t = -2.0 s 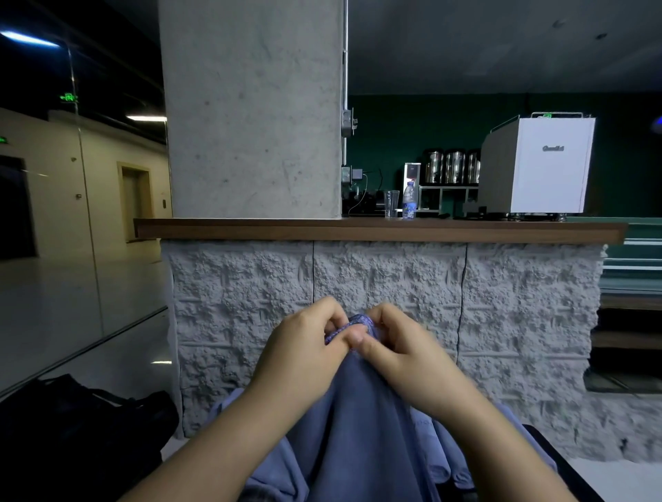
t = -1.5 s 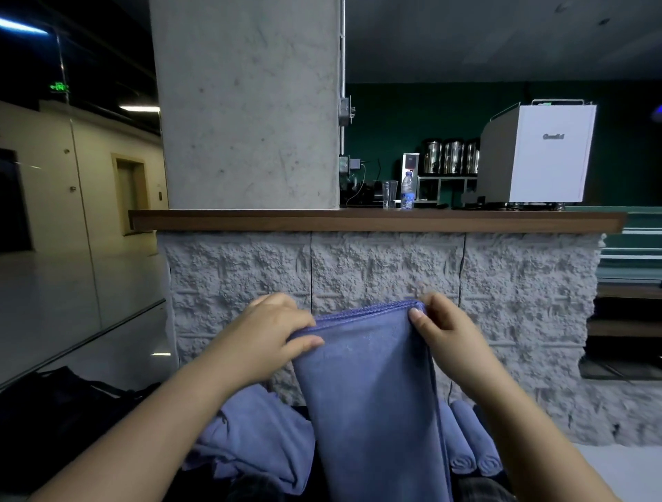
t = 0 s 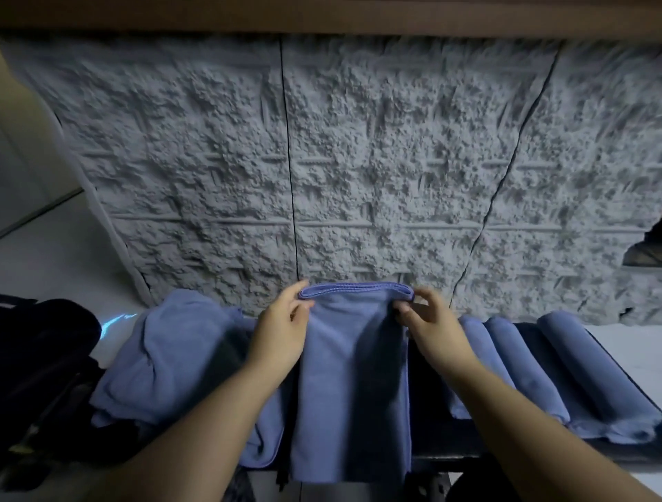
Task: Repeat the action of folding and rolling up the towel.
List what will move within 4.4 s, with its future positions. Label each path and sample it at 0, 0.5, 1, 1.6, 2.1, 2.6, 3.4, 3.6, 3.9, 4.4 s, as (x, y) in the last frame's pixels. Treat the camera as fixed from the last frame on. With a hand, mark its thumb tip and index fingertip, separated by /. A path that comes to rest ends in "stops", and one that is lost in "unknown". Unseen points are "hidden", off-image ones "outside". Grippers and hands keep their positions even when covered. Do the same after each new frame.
left hand: (305, 307)/(311, 285) outside/(334, 405) outside/(337, 446) (313, 493)/(329, 444) (310, 464)/(317, 455) (293, 449)/(302, 440) (301, 455)/(315, 438) (299, 454)/(315, 438) (303, 452)/(312, 453) (307, 445)/(325, 436)
right hand: (399, 304)/(400, 290) (361, 437)/(354, 394) (375, 476)/(356, 435) outside/(350, 451) (372, 455)/(365, 441) (384, 429)/(384, 428) (390, 473)/(376, 446) (391, 472)/(379, 446) (385, 423)/(374, 420) (390, 440)/(384, 431)

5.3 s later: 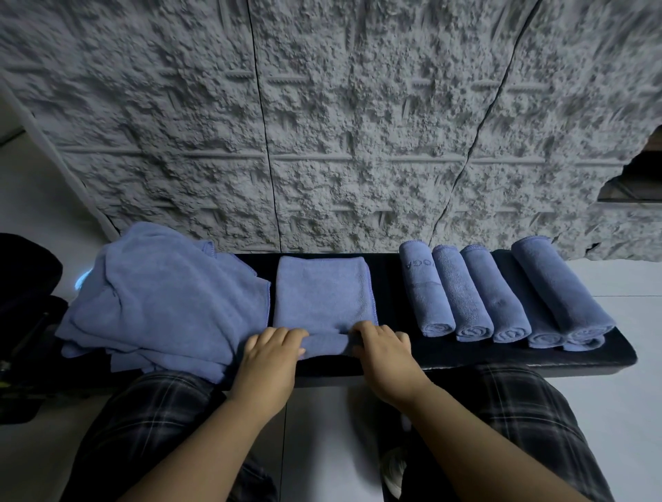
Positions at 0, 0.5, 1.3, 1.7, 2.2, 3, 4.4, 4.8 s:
blue microfiber towel: (325, 311) (326, 319) (328, 313) (327, 329) (328, 327) (327, 321) (326, 330) (331, 319)
left hand: (295, 359)/(306, 344) (292, 345)/(291, 339) (288, 352)/(301, 335) (288, 338)/(292, 343) (276, 356)/(290, 348) (289, 341)/(290, 317) (294, 352)/(303, 329) (311, 372)/(316, 306)
right hand: (357, 339)/(350, 331) (359, 343)/(365, 338) (366, 354)/(356, 341) (357, 338)/(362, 341) (370, 348)/(361, 344) (354, 341)/(352, 317) (343, 363)/(345, 337) (344, 318)/(339, 302)

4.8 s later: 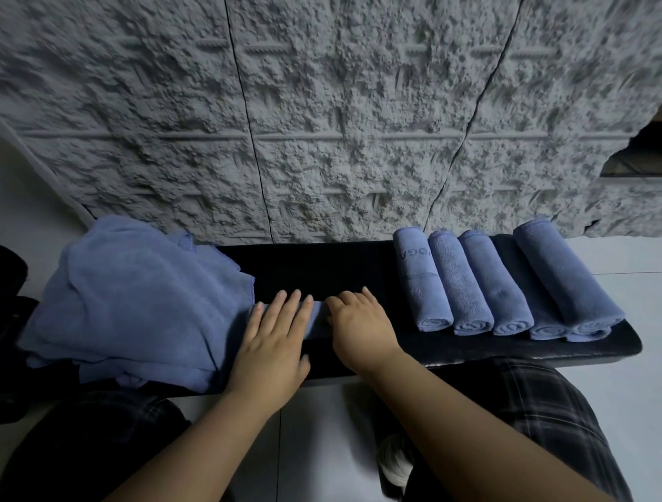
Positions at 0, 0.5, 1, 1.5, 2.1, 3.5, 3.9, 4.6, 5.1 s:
blue microfiber towel: (318, 320) (311, 313) (307, 319) (345, 317) (468, 259) (532, 273) (535, 282) stops
blue microfiber towel: (143, 300) (143, 300) (143, 300) (143, 300) (143, 300) (141, 301) (162, 323) (258, 357) (298, 417)
left hand: (300, 372)/(304, 303) (312, 343)/(302, 304) (279, 339)/(307, 289) (346, 377)/(323, 309) (430, 337)/(435, 295) (226, 355)/(219, 365) (299, 379)/(308, 370) (219, 381)/(219, 368) (45, 420)/(64, 384)
right hand: (333, 315)/(329, 297) (315, 319)/(312, 289) (330, 324)/(316, 288) (332, 353)/(335, 344) (471, 295)/(474, 302) (499, 299)/(540, 320) (316, 386)/(316, 337) (421, 353)/(428, 375) (523, 279)/(555, 342)

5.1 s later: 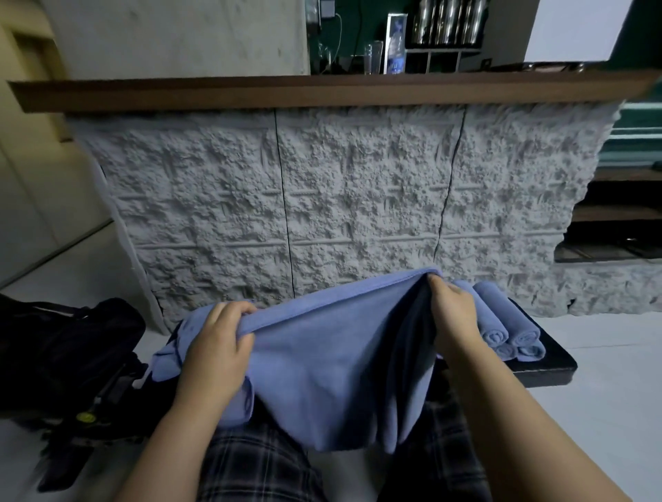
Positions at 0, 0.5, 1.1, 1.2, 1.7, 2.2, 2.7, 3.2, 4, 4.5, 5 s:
blue microfiber towel: (336, 357) (319, 369) (280, 355) (277, 350) (288, 376) (286, 388) (290, 398) (284, 408) (336, 351) (331, 332) (332, 331)
left hand: (244, 330)/(254, 314) (281, 318)/(279, 272) (210, 290)/(219, 285) (182, 289)/(194, 280) (256, 312)/(268, 291) (274, 341)/(266, 334) (274, 309)/(274, 320) (293, 315)/(277, 316) (251, 343)/(226, 335) (223, 326)/(218, 295) (203, 338)/(190, 333)
right hand: (427, 278)/(439, 298) (326, 284)/(329, 295) (325, 318)/(336, 324) (340, 311)/(361, 327) (280, 326)/(276, 326) (295, 303)/(283, 327) (288, 304)/(272, 340) (284, 319)/(260, 329) (401, 231)/(388, 248) (434, 199)/(419, 214) (444, 180)/(430, 182)

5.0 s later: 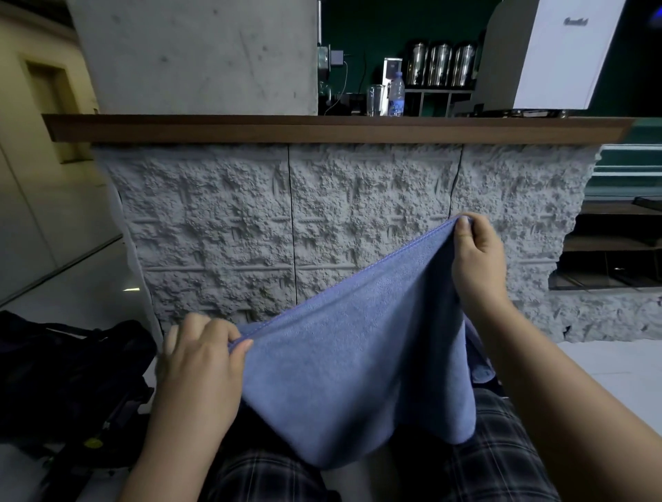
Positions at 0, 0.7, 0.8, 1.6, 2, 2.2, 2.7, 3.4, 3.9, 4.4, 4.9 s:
blue microfiber towel: (362, 352) (370, 380) (367, 384) (334, 423) (332, 432) (339, 431) (376, 375) (350, 381) (351, 390) (352, 365) (351, 376)
left hand: (244, 358)/(235, 353) (294, 338)/(302, 323) (311, 344)/(324, 340) (321, 339)/(317, 346) (325, 340)/(305, 351) (330, 356)/(319, 344) (340, 400)/(304, 403) (307, 320)/(298, 320) (312, 340)/(313, 327) (313, 314)/(312, 313) (336, 364)/(334, 339)
right hand: (460, 217)/(447, 219) (410, 249)/(407, 265) (386, 256)/(395, 276) (321, 332)/(321, 351) (311, 358)/(321, 364) (329, 345)/(324, 352) (389, 289)/(398, 304) (407, 290)/(409, 305) (397, 316)/(407, 328) (387, 308)/(382, 314) (365, 350)/(363, 328)

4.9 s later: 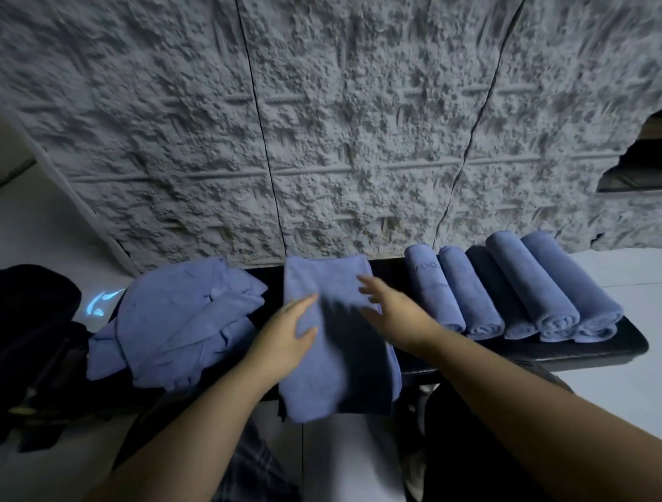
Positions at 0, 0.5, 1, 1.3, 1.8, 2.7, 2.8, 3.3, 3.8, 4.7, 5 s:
blue microfiber towel: (336, 340) (333, 324) (330, 318) (331, 315) (329, 313) (329, 309) (329, 309) (329, 311) (331, 314) (332, 309) (333, 324)
left hand: (316, 325)/(314, 288) (334, 410)/(319, 329) (326, 407)/(320, 354) (311, 399)/(316, 388) (295, 360)/(293, 368) (313, 391)/(303, 370) (306, 383)/(303, 363) (290, 348)/(298, 354) (281, 372)/(300, 361) (302, 362)/(314, 344) (301, 348)/(315, 341)
right hand: (357, 305)/(355, 271) (348, 409)/(349, 329) (358, 422)/(351, 357) (367, 379)/(363, 378) (372, 346)/(372, 346) (368, 379)/(365, 360) (377, 367)/(368, 360) (378, 359)/(365, 351) (380, 374)/(368, 358) (367, 351)/(357, 340) (363, 343)/(366, 347)

